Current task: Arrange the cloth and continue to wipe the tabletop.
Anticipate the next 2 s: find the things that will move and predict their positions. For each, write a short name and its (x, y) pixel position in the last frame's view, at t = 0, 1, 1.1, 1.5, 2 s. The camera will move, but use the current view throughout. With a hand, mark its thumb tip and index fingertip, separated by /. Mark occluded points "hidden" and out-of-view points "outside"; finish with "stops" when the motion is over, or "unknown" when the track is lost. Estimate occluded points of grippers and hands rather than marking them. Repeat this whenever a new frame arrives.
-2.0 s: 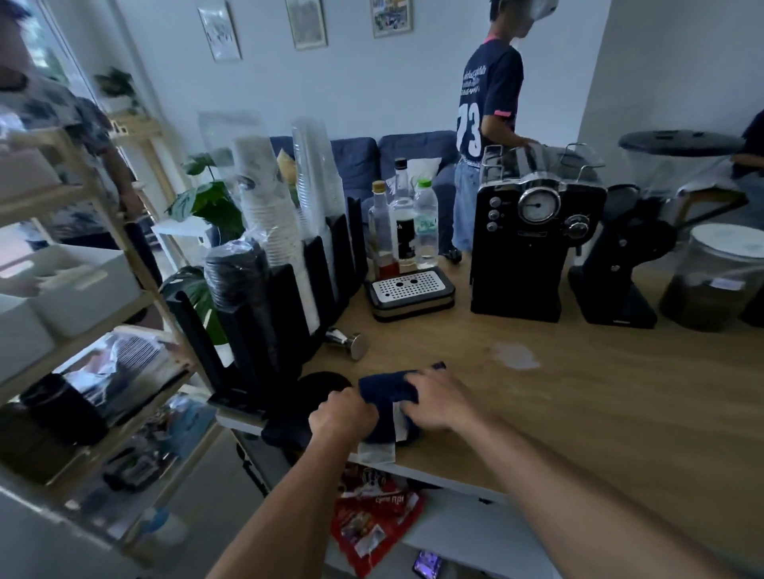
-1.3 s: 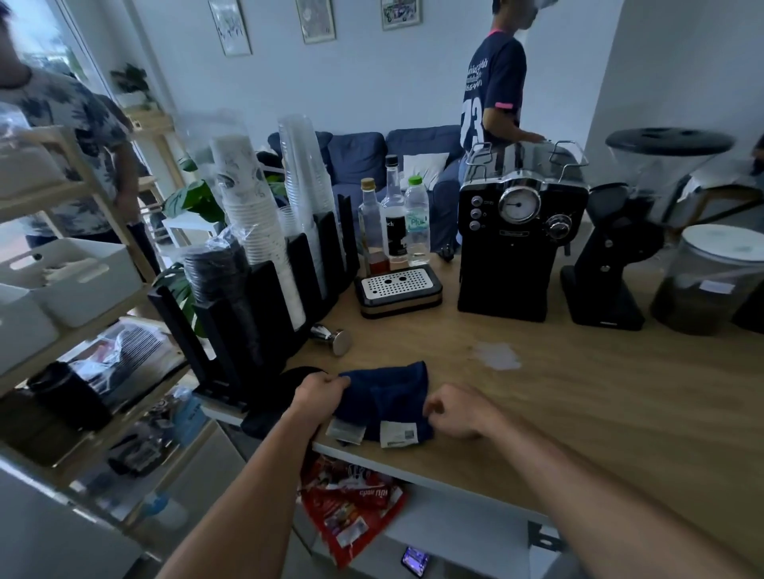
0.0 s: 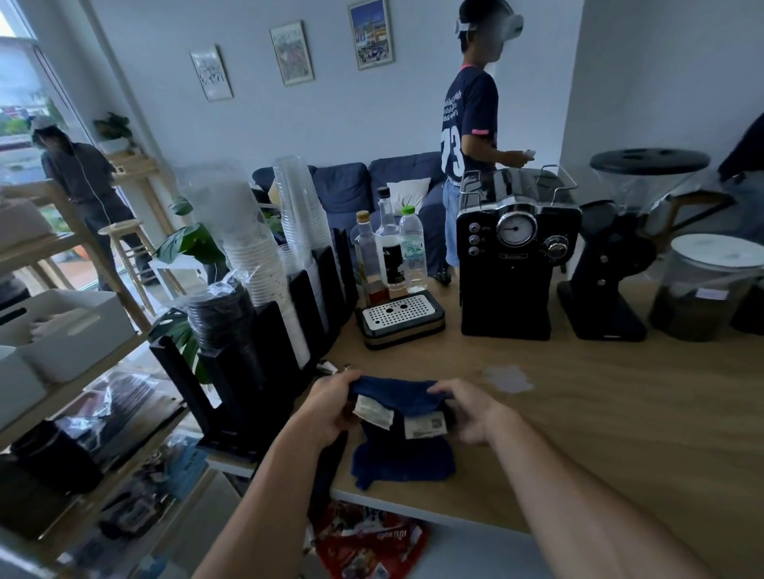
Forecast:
dark blue cloth with white tags: (402, 432) (398, 327) (397, 328) (415, 353) (402, 307)
left hand: (362, 374)/(367, 383) (359, 283)/(360, 287) (361, 291)/(363, 295) (370, 312)/(371, 314) (352, 236)/(353, 238)
right hand: (425, 396)/(425, 407) (437, 280)/(426, 274) (444, 290)/(432, 284) (459, 309)/(446, 305) (440, 236)/(428, 231)

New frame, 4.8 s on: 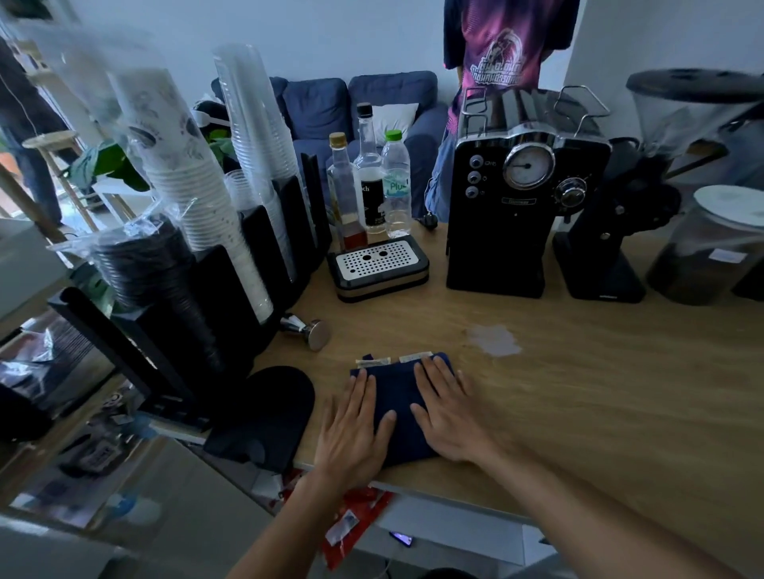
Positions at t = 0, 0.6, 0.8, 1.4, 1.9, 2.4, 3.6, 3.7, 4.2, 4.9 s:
dark blue cloth with white tags: (400, 406) (410, 410) (414, 408) (489, 406) (548, 362) (524, 341) (527, 331) (526, 337) (539, 347) (555, 335)
left hand: (390, 406)/(366, 370) (341, 428)/(332, 412) (330, 429)/(324, 409) (395, 394)/(387, 355) (465, 359)/(434, 319) (477, 366)/(439, 315) (475, 371)/(439, 311) stops
right hand: (413, 398)/(419, 359) (353, 413)/(376, 358) (373, 401)/(383, 358) (490, 390)/(519, 365) (550, 344)/(576, 316) (491, 339)/(494, 310) (484, 323)/(500, 296) (484, 342)/(492, 310) (498, 352)/(501, 318) (511, 326)/(523, 301)

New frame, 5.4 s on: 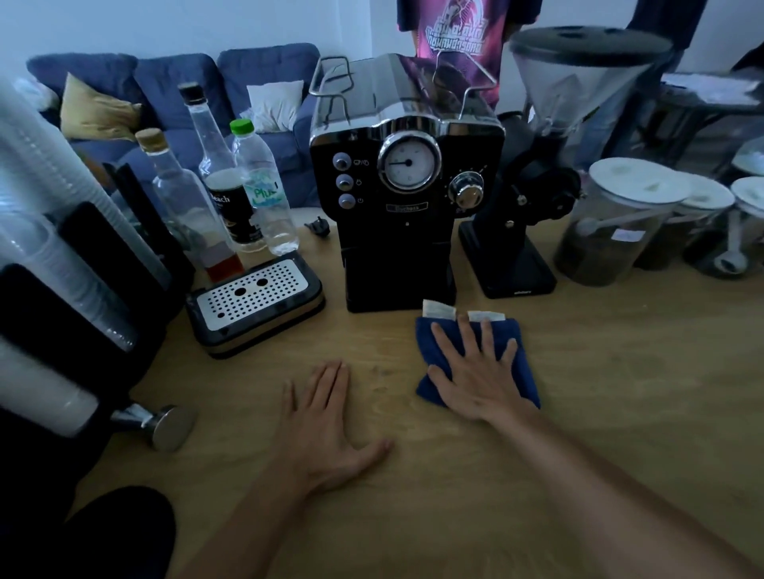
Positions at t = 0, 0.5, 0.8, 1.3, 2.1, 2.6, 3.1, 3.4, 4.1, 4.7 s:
dark blue cloth with white tags: (475, 361) (456, 388) (474, 472) (492, 559) (429, 350) (420, 408) (461, 570) (455, 560) (376, 356) (399, 501)
left hand: (393, 435)/(343, 353) (387, 436)/(341, 358) (378, 452)/(337, 373) (378, 467)/(333, 389) (374, 454)/(325, 372) (354, 469)/(318, 389) (349, 483)/(298, 398) (338, 487)/(296, 397) (324, 471)/(277, 393) (295, 471)/(270, 416)
right hand: (429, 363)/(435, 320) (415, 402)/(410, 354) (427, 490)/(419, 420) outside/(437, 501) (404, 334)/(413, 309) (385, 419)/(376, 373) outside/(408, 520) (412, 549)/(420, 459) (341, 346)/(351, 314) (354, 528)/(350, 455)

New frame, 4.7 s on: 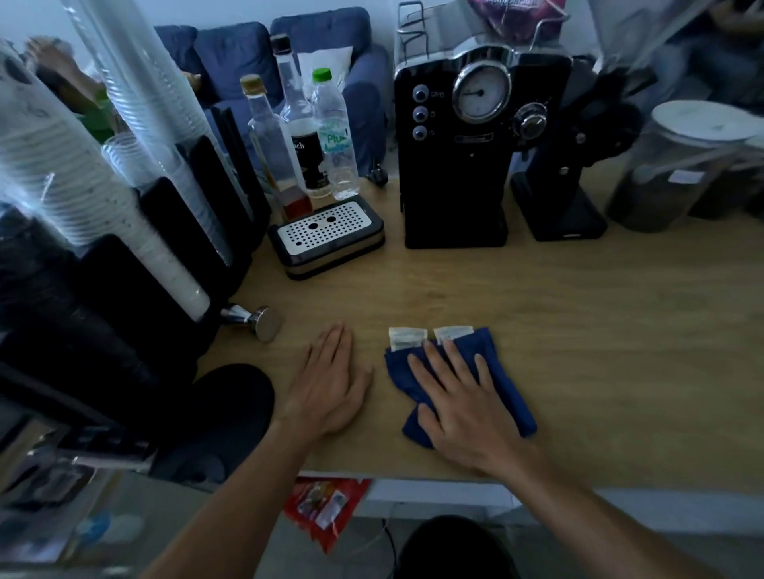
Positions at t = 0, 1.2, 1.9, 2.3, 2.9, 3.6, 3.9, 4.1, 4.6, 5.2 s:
dark blue cloth with white tags: (456, 387) (408, 286) (421, 373) (449, 435) (402, 326) (376, 326) (403, 387) (422, 430) (408, 389) (348, 314)
left hand: (368, 361)/(346, 322) (354, 362)/(324, 322) (335, 354)/(321, 323) (337, 377)/(316, 343) (324, 379)/(306, 338) (308, 371)/(297, 342) (308, 371)/(298, 352) (295, 374)/(287, 351) (256, 389)/(249, 374) (250, 391)/(250, 377)
right hand: (419, 401)/(414, 353) (380, 268)/(389, 249) (384, 388)/(378, 342) (402, 455)/(402, 407) (375, 307)/(378, 284) (340, 335)/(335, 300) (363, 407)/(359, 362) (378, 460)/(377, 411) (374, 370)/(374, 337) (305, 305)/(310, 279)

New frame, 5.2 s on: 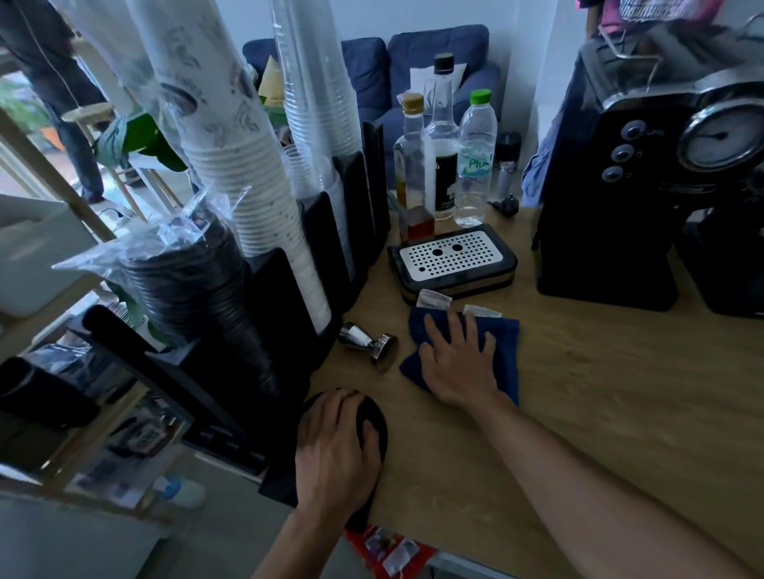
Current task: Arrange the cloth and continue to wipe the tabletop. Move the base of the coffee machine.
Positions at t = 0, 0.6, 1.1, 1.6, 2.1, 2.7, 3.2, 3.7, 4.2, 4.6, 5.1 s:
dark blue cloth with white tags: (464, 355) (454, 413) (447, 466) (447, 464) (452, 461) (496, 477) (505, 477) stops
metal coffee tamper: (370, 345) (370, 345) (370, 345) (370, 345) (370, 345) (370, 345) (370, 345) (357, 338) (352, 338) (338, 390) (331, 408)
left hand: (364, 424)/(361, 406) (350, 426)/(355, 407) (357, 418)/(358, 404) (395, 480)/(395, 455) (436, 489)/(409, 436) (506, 531)/(474, 425) (377, 461)/(369, 453) (342, 464)/(298, 439) (338, 465)/(290, 437) (339, 464)/(292, 435) (336, 467)/(298, 431)
right hand: (425, 339)/(430, 310) (414, 421)/(415, 372) (428, 474)/(425, 414) (461, 493)/(468, 422) (463, 502)/(476, 436) (518, 525)/(526, 464) (502, 416)/(516, 455) (345, 335)/(366, 334) (350, 352)/(360, 347) (326, 407)/(334, 400) (327, 419)/(331, 408)

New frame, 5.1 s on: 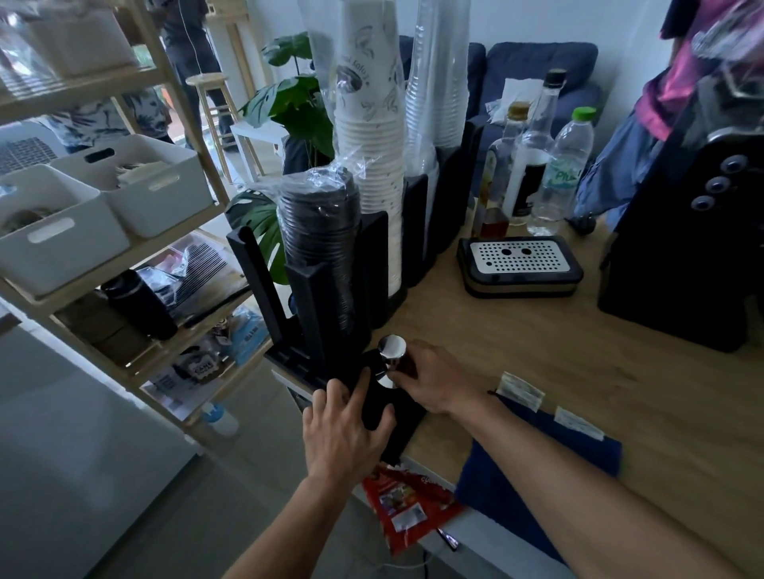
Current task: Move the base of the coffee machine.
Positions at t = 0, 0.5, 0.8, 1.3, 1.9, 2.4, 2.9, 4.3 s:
black drip tray with perforated metal top: (519, 264) (519, 264) (519, 264) (516, 261) (570, 272) (689, 336) (687, 318) (722, 302)
left hand: (389, 405)/(360, 370) (447, 388)/(443, 414) (475, 297)/(473, 289) (474, 268)/(472, 264) (508, 274)/(500, 259) (611, 328)/(600, 309) (618, 309)/(603, 296) (639, 307)/(608, 283)
right hand: (389, 365)/(392, 359) (498, 325)/(483, 342) (595, 263)/(575, 290) (578, 267)/(567, 279) (647, 300)/(642, 296) outside outside/(759, 364) (763, 327)/outside

